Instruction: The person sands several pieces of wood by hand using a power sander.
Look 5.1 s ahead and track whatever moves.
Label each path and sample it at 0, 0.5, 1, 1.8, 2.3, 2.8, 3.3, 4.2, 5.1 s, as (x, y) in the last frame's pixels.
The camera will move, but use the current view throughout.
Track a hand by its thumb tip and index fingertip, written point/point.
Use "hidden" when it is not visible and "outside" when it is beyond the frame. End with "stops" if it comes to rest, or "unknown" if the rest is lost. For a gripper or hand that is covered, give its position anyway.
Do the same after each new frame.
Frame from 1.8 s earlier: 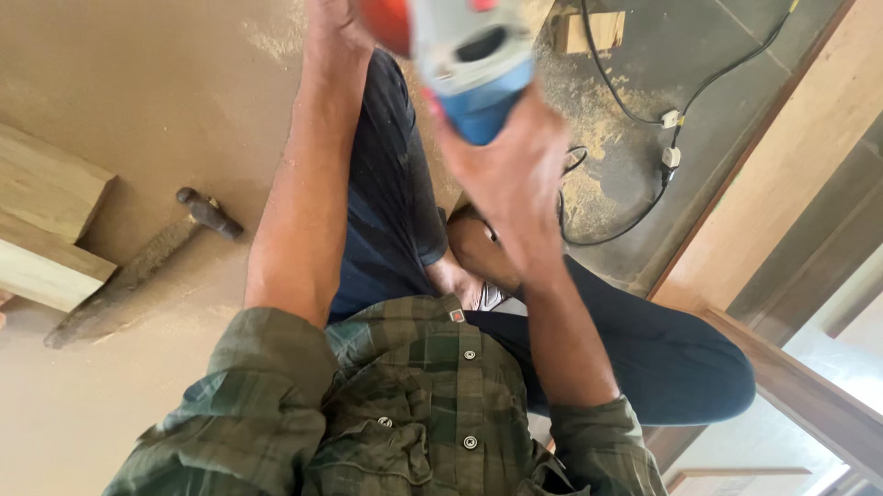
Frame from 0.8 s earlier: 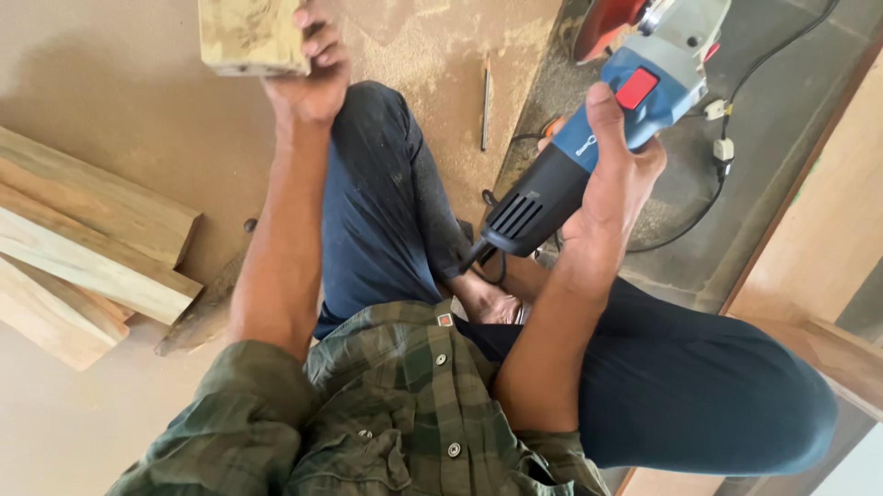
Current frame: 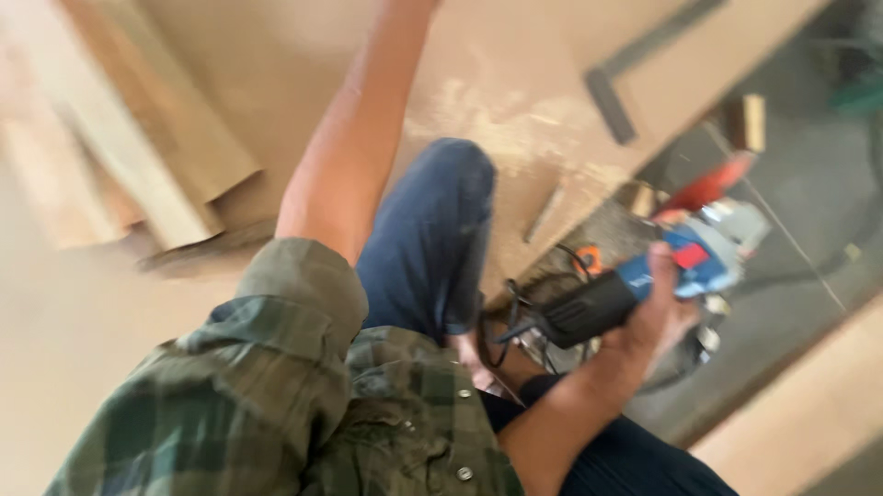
blue angle grinder with orange sanding disc: (669, 265) (685, 266) (713, 287) (691, 282) (682, 275) (560, 193) (502, 156) (699, 206) (564, 179)
pale wooden plank with reddish grain: (117, 124) (122, 95) (323, 66) (490, 107) (513, 97) (462, 115) (551, 124) (482, 113) (473, 116)
left hand: (390, 9)/(395, 23) (222, 184)/(122, 199) (327, 192)/(295, 149) (400, 138)/(389, 136) (430, 141)/(420, 91) (430, 132)/(425, 85) (418, 127)/(424, 78) (397, 124)/(382, 90) (413, 126)/(408, 81)
right hand: (661, 247)/(670, 243) (676, 248)/(681, 250) (701, 269)/(694, 270) (678, 264)/(676, 268) (660, 256)/(672, 252) (520, 217)/(557, 198) (476, 188)/(526, 163) (668, 207)/(681, 206) (542, 212)/(586, 209)

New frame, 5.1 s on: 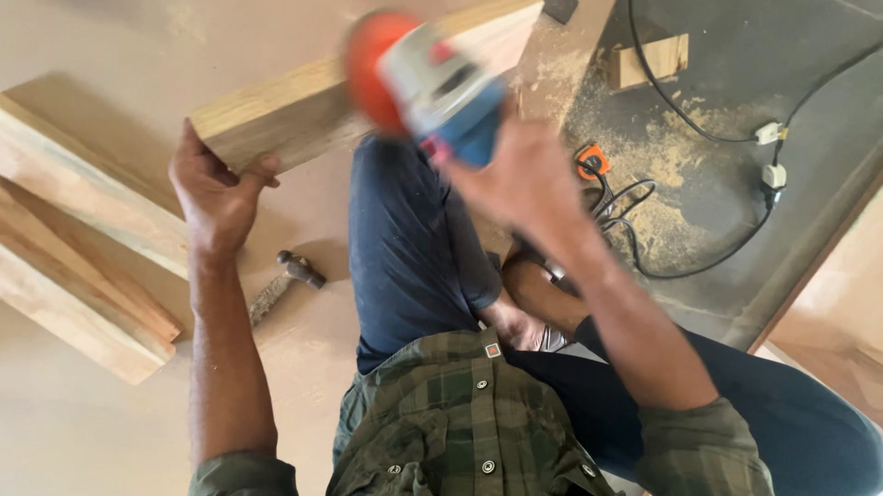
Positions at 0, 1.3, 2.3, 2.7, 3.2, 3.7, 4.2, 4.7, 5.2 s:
blue angle grinder with orange sanding disc: (455, 110) (354, 194) (647, 64) (564, 71) (515, 93) (334, 183) (353, 142) (533, 9) (428, 133)
pale wooden plank with reddish grain: (331, 103) (390, 61) (306, 125) (279, 98) (277, 99) (324, 68) (249, 167) (294, 123) (263, 107)
left hand: (274, 155)/(240, 117) (243, 119)/(263, 98) (188, 183)/(193, 164) (208, 222)/(200, 178) (241, 185)/(208, 169) (260, 194)/(214, 158) (257, 211)/(203, 178) (232, 234)/(189, 209) (163, 191)/(162, 165)
right hand: (448, 160)/(504, 123) (354, 242)/(397, 187) (605, 80)/(629, 67) (519, 106)/(552, 68) (480, 132)/(508, 90) (329, 232)/(357, 157) (353, 191)/(388, 127) (501, 47)/(522, 17) (412, 192)/(440, 135)

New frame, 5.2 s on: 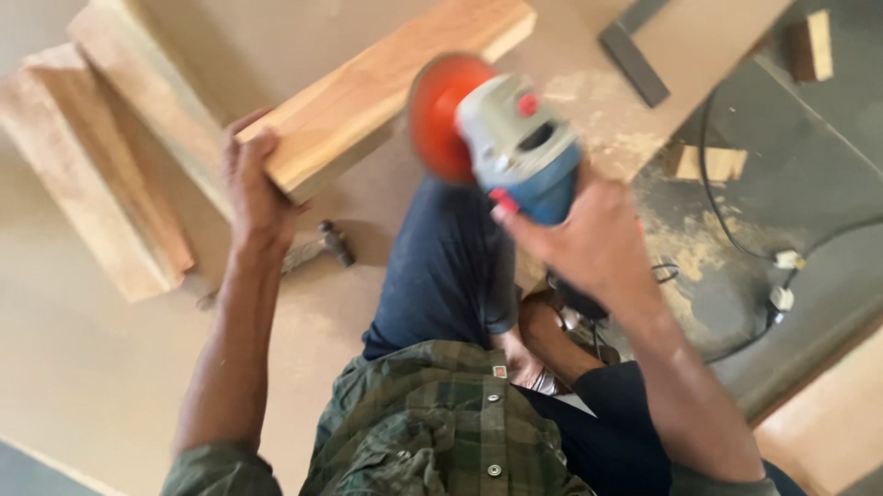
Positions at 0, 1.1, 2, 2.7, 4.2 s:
blue angle grinder with orange sanding disc: (531, 168) (573, 106) (661, 152) (704, 207) (554, 218)
pale wooden plank with reddish grain: (379, 94) (370, 111) (421, 105) (492, 118) (491, 98)
left hand: (267, 135)/(270, 112) (256, 159)/(264, 134) (353, 182)/(337, 157) (439, 234)/(464, 213) (437, 67)/(507, 64)
right hand: (501, 214)/(538, 173) (548, 140)/(580, 113) (624, 164)/(639, 154) (669, 205)/(686, 197) (520, 239)/(566, 218)

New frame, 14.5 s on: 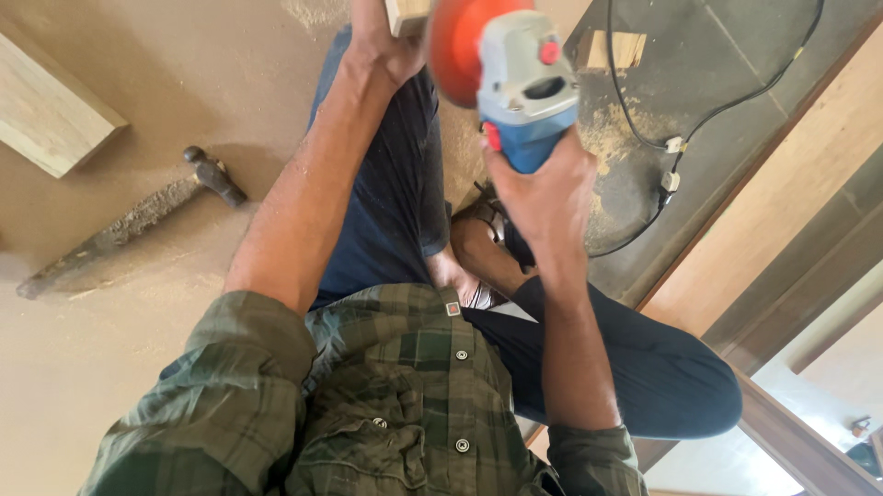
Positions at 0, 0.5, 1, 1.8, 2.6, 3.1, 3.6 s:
blue angle grinder with orange sanding disc: (531, 117) (591, 118) (507, 116) (492, 124) (500, 126) (594, 104) (535, 104)
pale wooden plank with reddish grain: hidden (446, 9) hidden hidden hidden outside hidden
right hand: (488, 136)/(531, 107) (536, 138)/(577, 123) (469, 140)/(515, 107) (461, 148)/(508, 111) (464, 146)/(511, 112) (544, 122)/(582, 106) (502, 130)/(546, 103)

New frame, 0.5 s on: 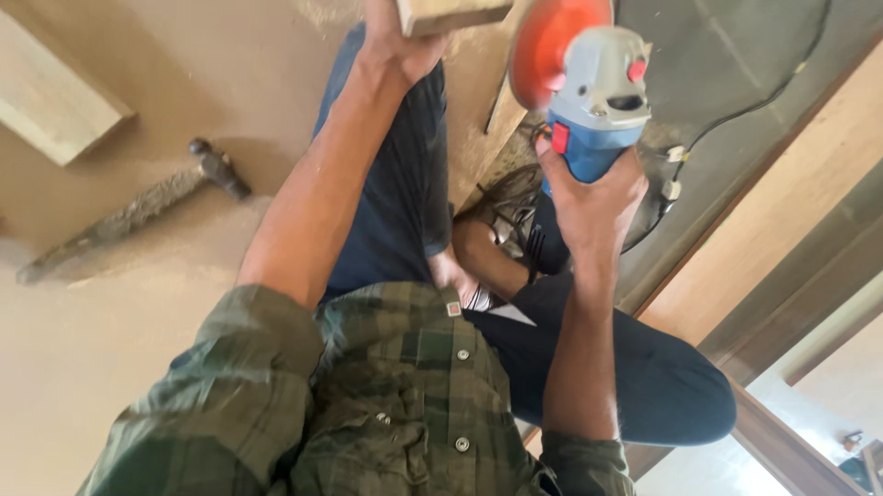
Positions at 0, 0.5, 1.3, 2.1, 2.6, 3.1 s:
blue angle grinder with orange sanding disc: (596, 124) (513, 120) (499, 128) (507, 130) (599, 110) (541, 110)
pale wooden plank with reddish grain: (453, 14) hidden hidden hidden (428, 3) hidden
right hand: (542, 143)/(583, 129) (476, 143)/(521, 112) (468, 151)/(515, 116) (470, 150)/(517, 116) (549, 127)/(587, 112) (508, 134)/(552, 108)

